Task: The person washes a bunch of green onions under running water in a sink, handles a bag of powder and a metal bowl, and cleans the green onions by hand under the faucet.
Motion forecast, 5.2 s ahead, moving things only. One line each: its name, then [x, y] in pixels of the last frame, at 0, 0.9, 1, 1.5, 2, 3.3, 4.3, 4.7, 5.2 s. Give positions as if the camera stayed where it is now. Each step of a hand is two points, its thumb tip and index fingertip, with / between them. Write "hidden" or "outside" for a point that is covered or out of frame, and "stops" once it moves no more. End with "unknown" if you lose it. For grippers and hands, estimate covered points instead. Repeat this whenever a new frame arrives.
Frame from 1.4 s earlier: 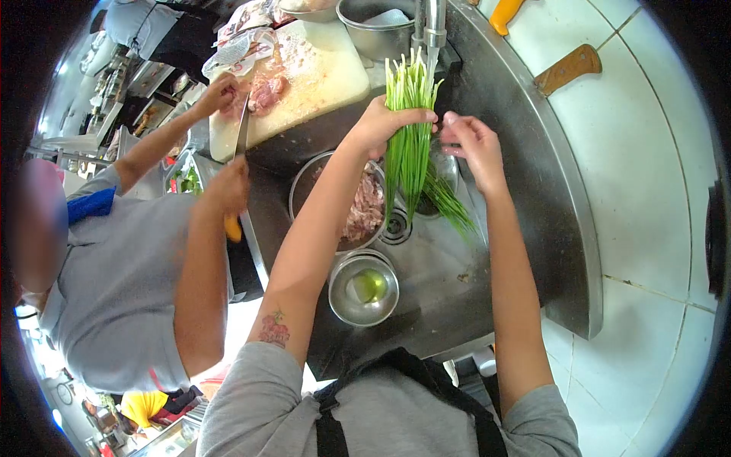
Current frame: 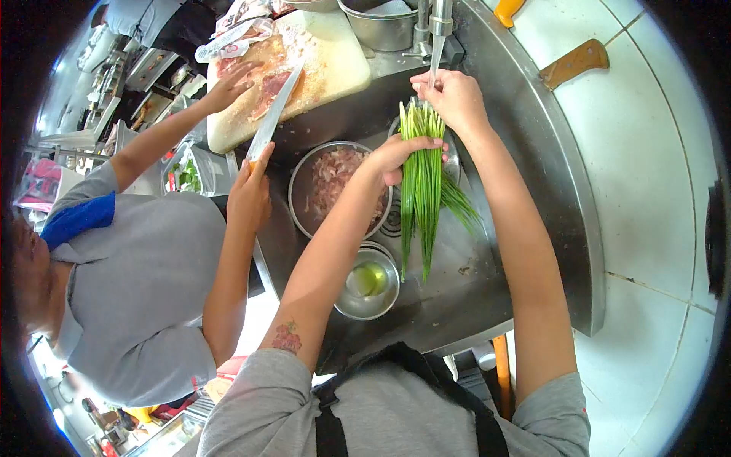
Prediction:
bunch of green onions: [420, 174] [433, 141] [432, 133] [445, 161] [441, 172] [453, 122] [473, 119] [454, 116] [447, 153]
left hand: [440, 143]/[443, 144] [440, 118]/[443, 111] [439, 106]/[439, 100] [447, 107]/[455, 95] [458, 102]/[454, 81] [434, 105]/[446, 105] [408, 86]/[415, 87] [437, 118]/[446, 107] [437, 121]/[439, 106]
right hand: [417, 86]/[416, 80] [436, 116]/[460, 96] [413, 154]/[423, 127] [423, 178]/[431, 164] [421, 180]/[428, 173] [442, 127]/[439, 116] [451, 131]/[457, 122] [435, 131]/[440, 119] [429, 158]/[430, 148]

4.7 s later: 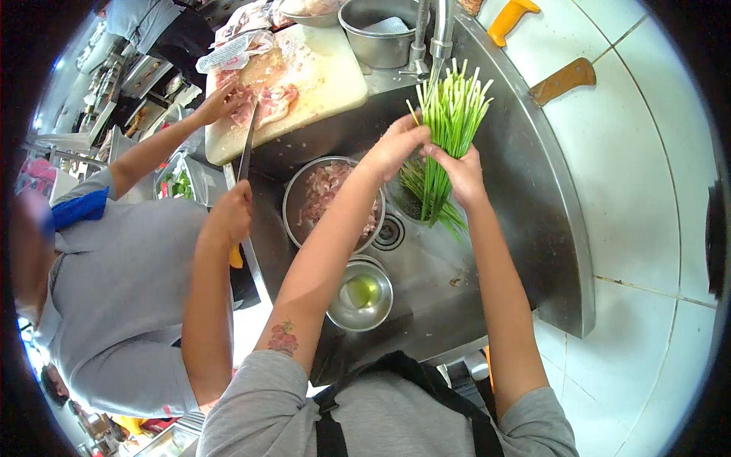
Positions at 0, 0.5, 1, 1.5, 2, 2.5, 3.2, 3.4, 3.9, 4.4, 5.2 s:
bunch of green onions: [448, 133] [440, 168] [439, 179] [436, 180] [437, 183] [463, 189] [436, 176] [430, 167] [424, 153] [444, 156] [430, 154]
left hand: [432, 135]/[440, 124] [431, 138]/[433, 123] [421, 140]/[423, 124] [419, 130]/[412, 110] [430, 87]/[416, 97] [430, 119]/[427, 123] [430, 135]/[438, 123] [421, 171]/[420, 136] [442, 126]/[450, 119] [456, 142]/[453, 131] [443, 136]/[440, 128]
right hand: [429, 147]/[434, 136] [424, 173]/[424, 163] [423, 180]/[424, 173] [421, 184]/[420, 177] [422, 190]/[423, 182] [448, 196]/[453, 187] [451, 148]/[433, 148] [423, 147]/[418, 142] [414, 165]/[406, 163] [431, 171]/[427, 154] [414, 168]/[415, 158]

